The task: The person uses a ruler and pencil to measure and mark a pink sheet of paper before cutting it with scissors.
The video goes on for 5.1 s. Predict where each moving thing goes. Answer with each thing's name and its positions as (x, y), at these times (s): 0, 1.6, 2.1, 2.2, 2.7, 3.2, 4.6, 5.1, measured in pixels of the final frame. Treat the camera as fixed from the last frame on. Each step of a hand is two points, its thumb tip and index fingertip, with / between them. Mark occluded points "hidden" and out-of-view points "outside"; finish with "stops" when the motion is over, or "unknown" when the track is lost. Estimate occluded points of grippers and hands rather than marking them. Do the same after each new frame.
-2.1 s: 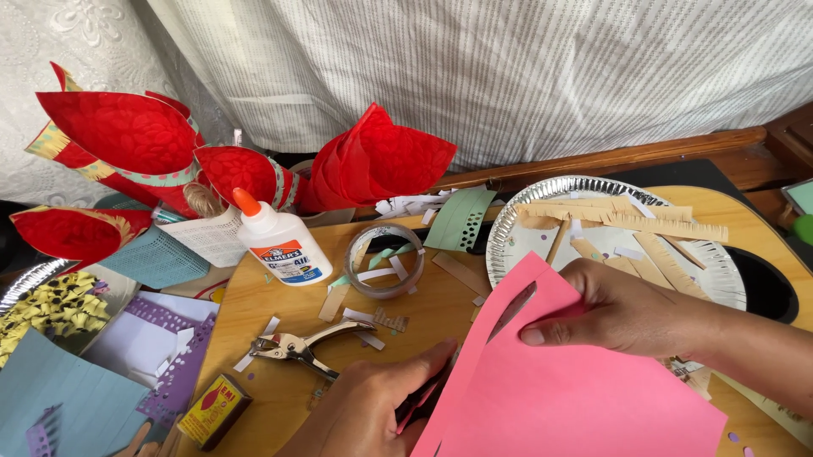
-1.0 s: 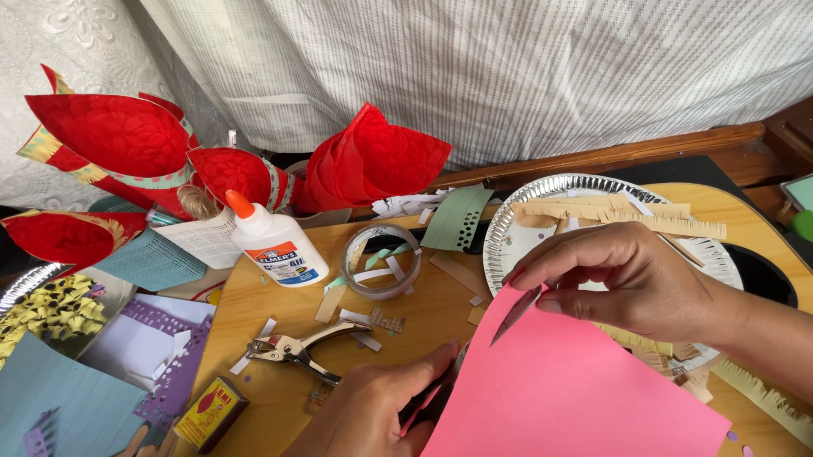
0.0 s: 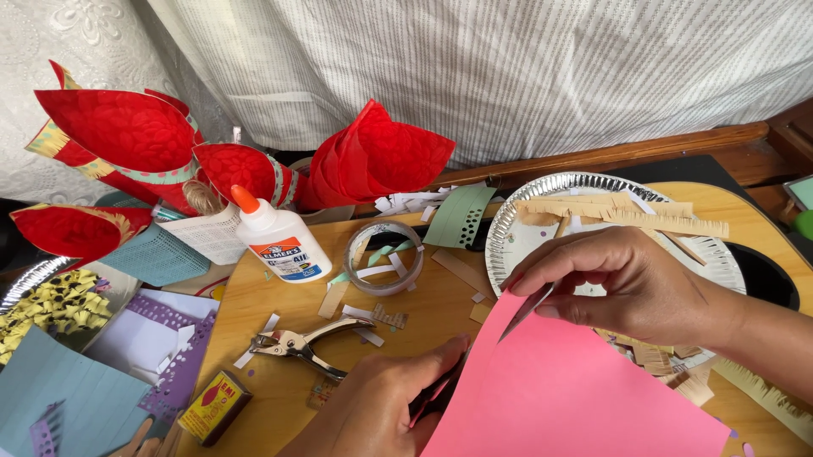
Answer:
large pink paper sheet: (569, 391) hidden outside outside (693, 182) stops
narrow pink paper strip: hidden hidden outside outside outside (517, 270) (623, 383) (629, 397)
black-handled scissors: (450, 377) (362, 302) (367, 311) (368, 311) (371, 316) (395, 293) (426, 270) (427, 277)
left hand: (463, 411)/(485, 376) (366, 360)/(386, 301) (369, 371)/(387, 307) (371, 369)/(386, 306) (400, 378)/(393, 311) (429, 354)/(412, 289) (465, 330)/(451, 277) (462, 337)/(446, 284)

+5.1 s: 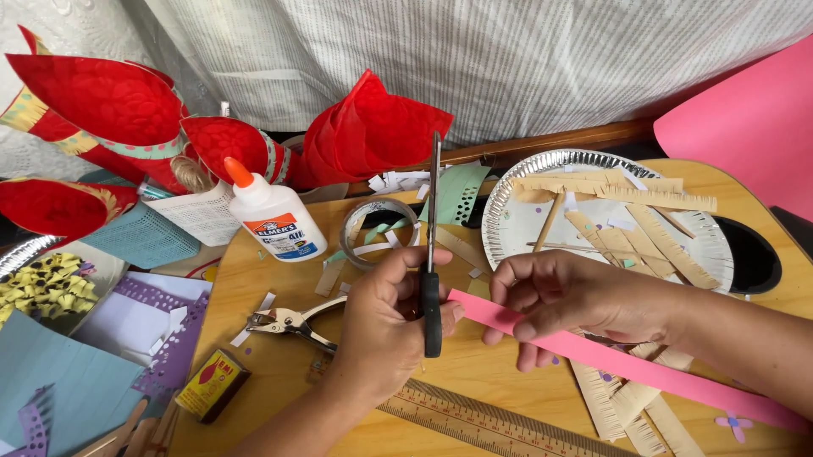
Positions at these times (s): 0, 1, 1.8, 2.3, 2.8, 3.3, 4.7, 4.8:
narrow pink paper strip: (622, 363) (473, 318) (572, 422) (437, 342) (425, 340) (429, 321) stops
black-handled scissors: (432, 254) (349, 301) (344, 291) (317, 272) (330, 280) (313, 287) stops
yellow pencil: hidden outside outside outside outside hidden (319, 283) (328, 245)
left hand: (465, 311)/(449, 261) (311, 334)/(308, 322) (298, 306)/(311, 282) (300, 306)/(295, 296) (313, 311)/(305, 299) outside (460, 280)/(431, 292) (461, 274)/(422, 294)
right hand: (518, 338)/(503, 313) (501, 325)/(498, 331) (483, 363)/(466, 357) (473, 371)/(449, 351) outside/(449, 373) outside/(435, 374) outside/(437, 355) outside/(433, 354)

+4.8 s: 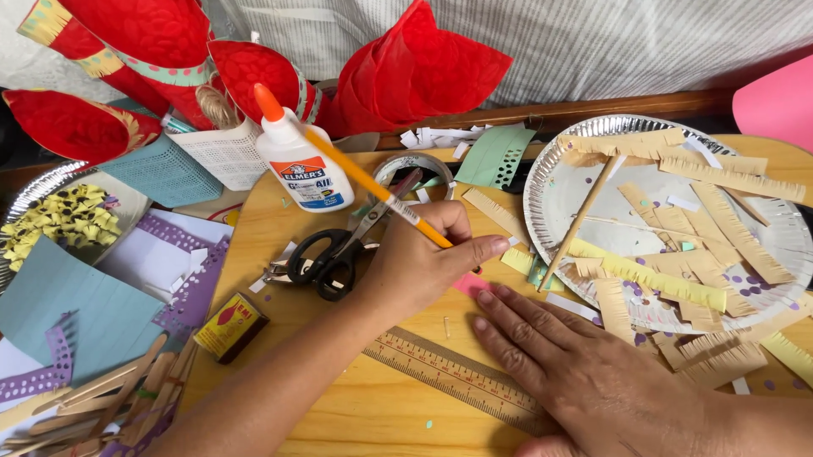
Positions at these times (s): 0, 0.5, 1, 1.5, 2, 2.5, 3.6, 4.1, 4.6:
yellow pencil: (375, 188) (412, 185) (390, 187) (370, 239) (367, 267) (369, 293) stops
left hand: (505, 241)/(460, 258) (484, 243)/(447, 263) (493, 232)/(453, 254) (499, 251)/(460, 266) (465, 278)/(451, 281) (459, 283)/(447, 288) (452, 292)/(440, 293) stops

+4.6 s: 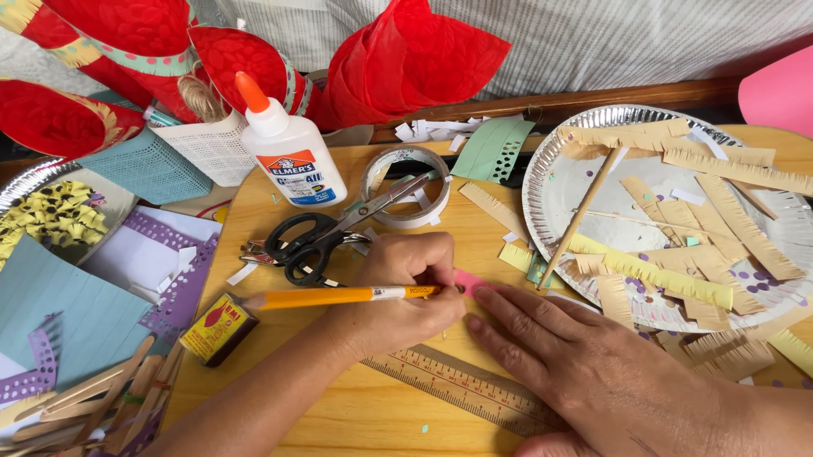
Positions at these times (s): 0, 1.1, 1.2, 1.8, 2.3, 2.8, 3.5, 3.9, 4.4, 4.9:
yellow pencil: (353, 294) (376, 267) (365, 280) (368, 312) (368, 314) (361, 310) (365, 279) (361, 321) (370, 320) (363, 319)
left hand: (448, 291)/(435, 293) (485, 264)/(479, 267) (468, 250)/(464, 253) (469, 291)/(460, 298) (473, 289)/(458, 298) (464, 296)/(454, 302) (466, 285)/(456, 294) (461, 304)/(452, 309) (474, 291)/(462, 297) (466, 300)/(459, 304)
right hand: outside/(468, 323) outside/(476, 331) (511, 443)/(481, 334) (512, 429)/(479, 335) (509, 446)/(480, 335) (512, 441)/(480, 338) (509, 450)/(479, 337) (521, 409)/(482, 336) (509, 445)/(480, 336) (522, 410)/(481, 337)

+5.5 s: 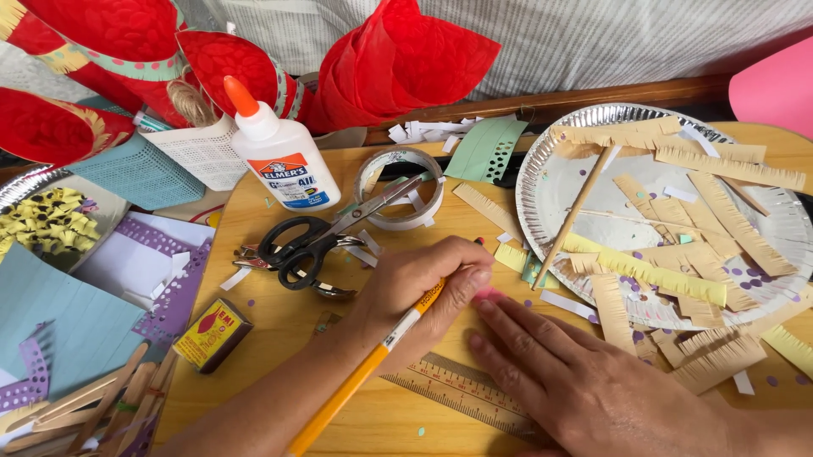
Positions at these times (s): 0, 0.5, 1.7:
yellow pencil: (384, 349) (342, 305) (375, 310)
left hand: (483, 272)/(487, 273) (450, 244)/(458, 247) (471, 292)/(464, 301)
right hand: (507, 442)/(474, 338) (506, 444)/(482, 340) (520, 414)/(484, 342)

